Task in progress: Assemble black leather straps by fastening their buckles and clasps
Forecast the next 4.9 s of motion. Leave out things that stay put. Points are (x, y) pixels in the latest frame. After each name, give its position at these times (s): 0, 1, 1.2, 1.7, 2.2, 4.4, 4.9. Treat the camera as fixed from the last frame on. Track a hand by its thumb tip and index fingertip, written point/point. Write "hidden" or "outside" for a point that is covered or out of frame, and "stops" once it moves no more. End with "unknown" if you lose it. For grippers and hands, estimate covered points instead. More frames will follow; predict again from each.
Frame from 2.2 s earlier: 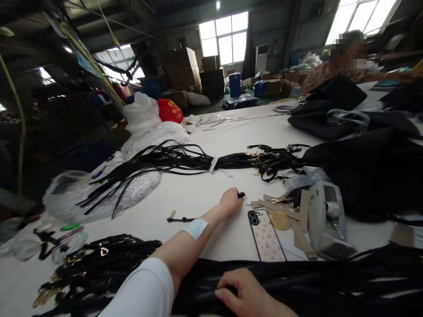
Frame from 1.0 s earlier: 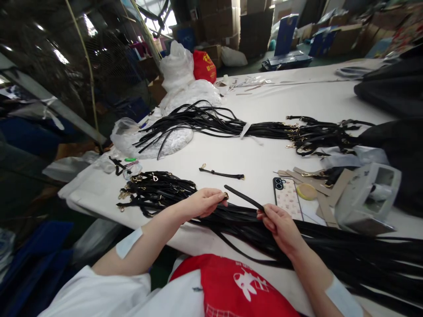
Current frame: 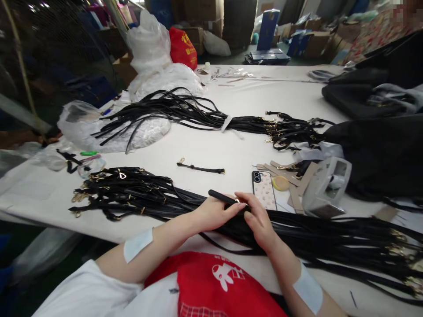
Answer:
short black buckle strap with gold clasp: (218, 214) (236, 203) (236, 203) (240, 204) (239, 205) hidden (245, 206)
long black leather strap: (242, 205) (271, 200) (273, 200) (271, 198) (273, 200) (263, 206) (254, 214)
right hand: (240, 211)/(235, 200) (292, 196)/(275, 195) (297, 195)/(279, 195) (261, 199)/(259, 198) (257, 202)/(256, 199) (248, 198)/(253, 208) (238, 218)/(242, 203)

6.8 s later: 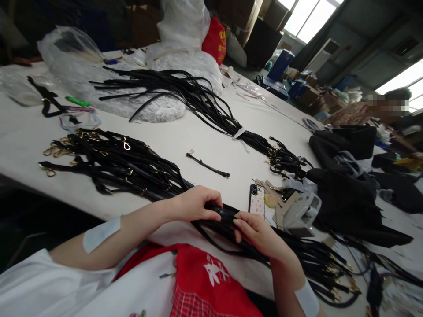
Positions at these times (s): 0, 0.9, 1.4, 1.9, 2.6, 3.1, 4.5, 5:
short black buckle strap with gold clasp: (213, 209) (217, 210) (215, 210) (129, 137) hidden hidden hidden hidden
long black leather strap: (233, 217) (231, 215) (230, 214) (241, 214) hidden hidden hidden hidden
left hand: (217, 219)/(220, 212) (228, 220)/(227, 213) (226, 220)/(225, 213) (141, 131)/(136, 137) (220, 176)/(225, 175) (217, 176)/(222, 178) unknown
right hand: (233, 220)/(238, 236) (229, 212)/(231, 223) (225, 216)/(225, 225) (239, 219)/(237, 218) (237, 214)/(236, 212) (259, 156)/(260, 153) (322, 254)/(327, 271) (337, 257)/(348, 276)

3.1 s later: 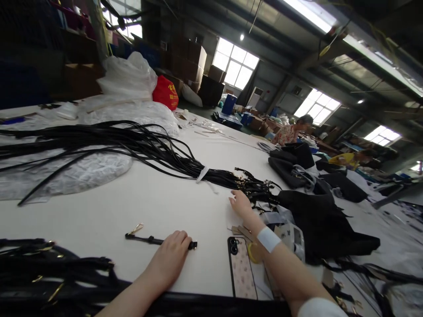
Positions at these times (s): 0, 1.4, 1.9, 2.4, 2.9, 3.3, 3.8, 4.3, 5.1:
short black buckle strap with gold clasp: (160, 241) (160, 241) (160, 241) (160, 241) (160, 241) (160, 241) (154, 262) (177, 276) (197, 303)
long black leather strap: hidden (180, 293) (183, 283) outside outside outside outside (210, 281) (212, 296)
right hand: (229, 197)/(230, 193) outside (352, 315)/outside unknown

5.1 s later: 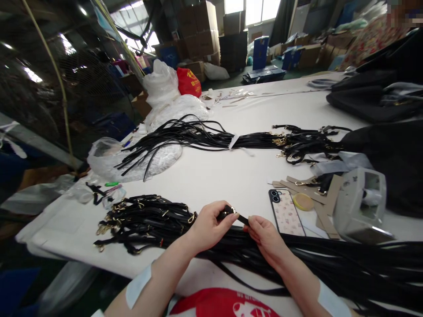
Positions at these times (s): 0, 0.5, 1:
short black buckle strap with gold clasp: (221, 215) (226, 232) (225, 226)
long black leather strap: (245, 221) (273, 238) (288, 226)
left hand: (237, 215)/(233, 221) (259, 235)/(256, 239) (244, 225)/(250, 230)
right hand: (248, 217)/(246, 231) (266, 229)/(252, 217) (274, 217)/(266, 221)

